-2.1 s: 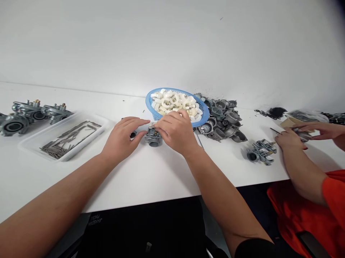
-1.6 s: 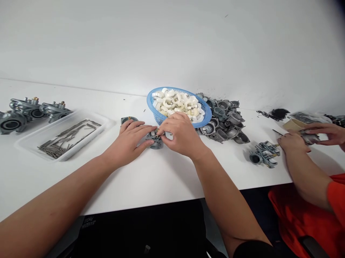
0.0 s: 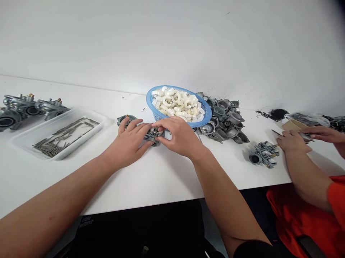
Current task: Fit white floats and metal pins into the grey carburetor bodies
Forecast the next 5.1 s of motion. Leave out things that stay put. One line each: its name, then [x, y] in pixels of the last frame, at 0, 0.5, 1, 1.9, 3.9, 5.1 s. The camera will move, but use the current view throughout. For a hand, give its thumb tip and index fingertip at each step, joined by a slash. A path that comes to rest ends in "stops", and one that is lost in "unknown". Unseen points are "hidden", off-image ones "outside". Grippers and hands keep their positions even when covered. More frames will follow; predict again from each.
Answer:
grey carburetor body: [154, 136] [154, 136] [154, 136] [153, 138] [144, 142] [151, 141]
left hand: [152, 141]/[153, 129] [152, 140]/[153, 129] [154, 141]/[153, 131] [156, 139]/[156, 129] [155, 140]/[159, 126] [155, 139]/[153, 132]
right hand: [159, 136]/[152, 129] [162, 136]/[151, 128] [165, 137]/[155, 133] [165, 138]/[154, 127] [105, 95]/[109, 108] [160, 138]/[161, 136]

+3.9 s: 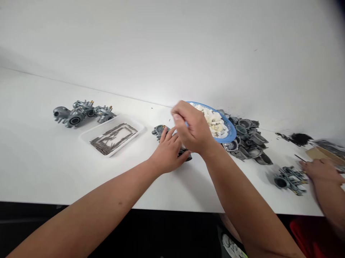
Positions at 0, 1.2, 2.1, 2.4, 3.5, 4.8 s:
left hand: [192, 151]/[194, 139] [188, 150]/[185, 143] [189, 152]/[186, 145] [189, 152]/[185, 144] [188, 153]/[187, 144] [192, 154]/[189, 146]
right hand: [177, 115]/[176, 124] [197, 150]/[195, 148] [197, 153]/[197, 147] [197, 152]/[197, 142] [194, 154]/[194, 150] [195, 155]/[197, 154]

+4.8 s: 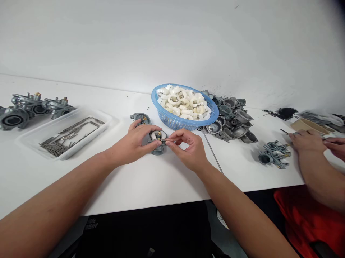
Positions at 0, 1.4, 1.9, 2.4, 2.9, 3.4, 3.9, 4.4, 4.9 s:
right hand: [166, 143]/[169, 141] [167, 144]/[171, 138] [165, 142]/[171, 139] [166, 141]/[170, 144] [167, 142]/[173, 133] [167, 142]/[168, 145] [167, 142]/[165, 145] [162, 154]/[167, 138] [153, 161]/[162, 130]

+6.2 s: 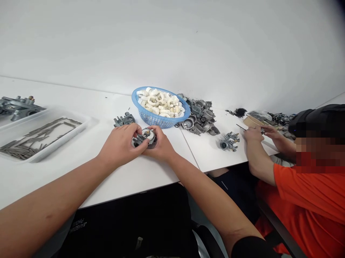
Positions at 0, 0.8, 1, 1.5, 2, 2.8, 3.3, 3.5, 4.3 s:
grey carburetor body: [146, 139] [146, 140] [145, 139] [146, 140] [145, 140] [146, 139] [146, 138] [147, 138] [161, 143]
white plastic float: [149, 135] [149, 136] [149, 135] [149, 135] [149, 135] [149, 135] [149, 134] [150, 134] [163, 138]
left hand: [147, 140]/[139, 138] [146, 140]/[139, 139] [146, 139]/[139, 138] [146, 139]/[139, 140] [145, 139]/[139, 138] [146, 140]/[138, 138] [147, 139]/[138, 138] [149, 140]/[137, 137] [144, 133]/[136, 135]
right hand: [138, 152]/[147, 130] [139, 152]/[146, 130] [139, 152]/[146, 130] [139, 151]/[145, 130] [139, 152]/[145, 130] [140, 152]/[146, 130] [139, 152]/[148, 129] [140, 151]/[149, 126] [157, 157]/[161, 129]

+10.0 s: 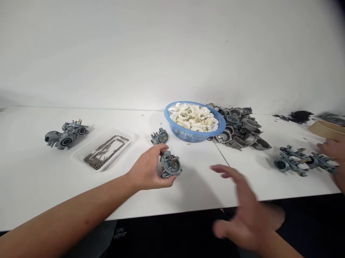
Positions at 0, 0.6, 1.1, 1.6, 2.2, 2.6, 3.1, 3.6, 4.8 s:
grey carburetor body: [169, 165] [164, 158] [165, 150] [164, 152] [165, 153] stops
white plastic float: hidden hidden hidden hidden [205, 121] [203, 118] [181, 144] [169, 149] [170, 145]
left hand: [174, 174]/[169, 147] [169, 157]/[164, 148] [168, 156]/[163, 147] [166, 158]/[154, 155] [167, 164]/[152, 160] [167, 163]/[161, 163] [163, 155]/[161, 143] [162, 151]/[165, 148] [168, 161]/[167, 139]
right hand: [192, 208]/[204, 163] [162, 174]/[171, 150] [171, 158]/[173, 139] [195, 132]/[195, 127] [203, 132]/[202, 127] [201, 119]/[199, 117] [178, 136]/[179, 142] [166, 144]/[162, 141] [172, 153]/[171, 151]

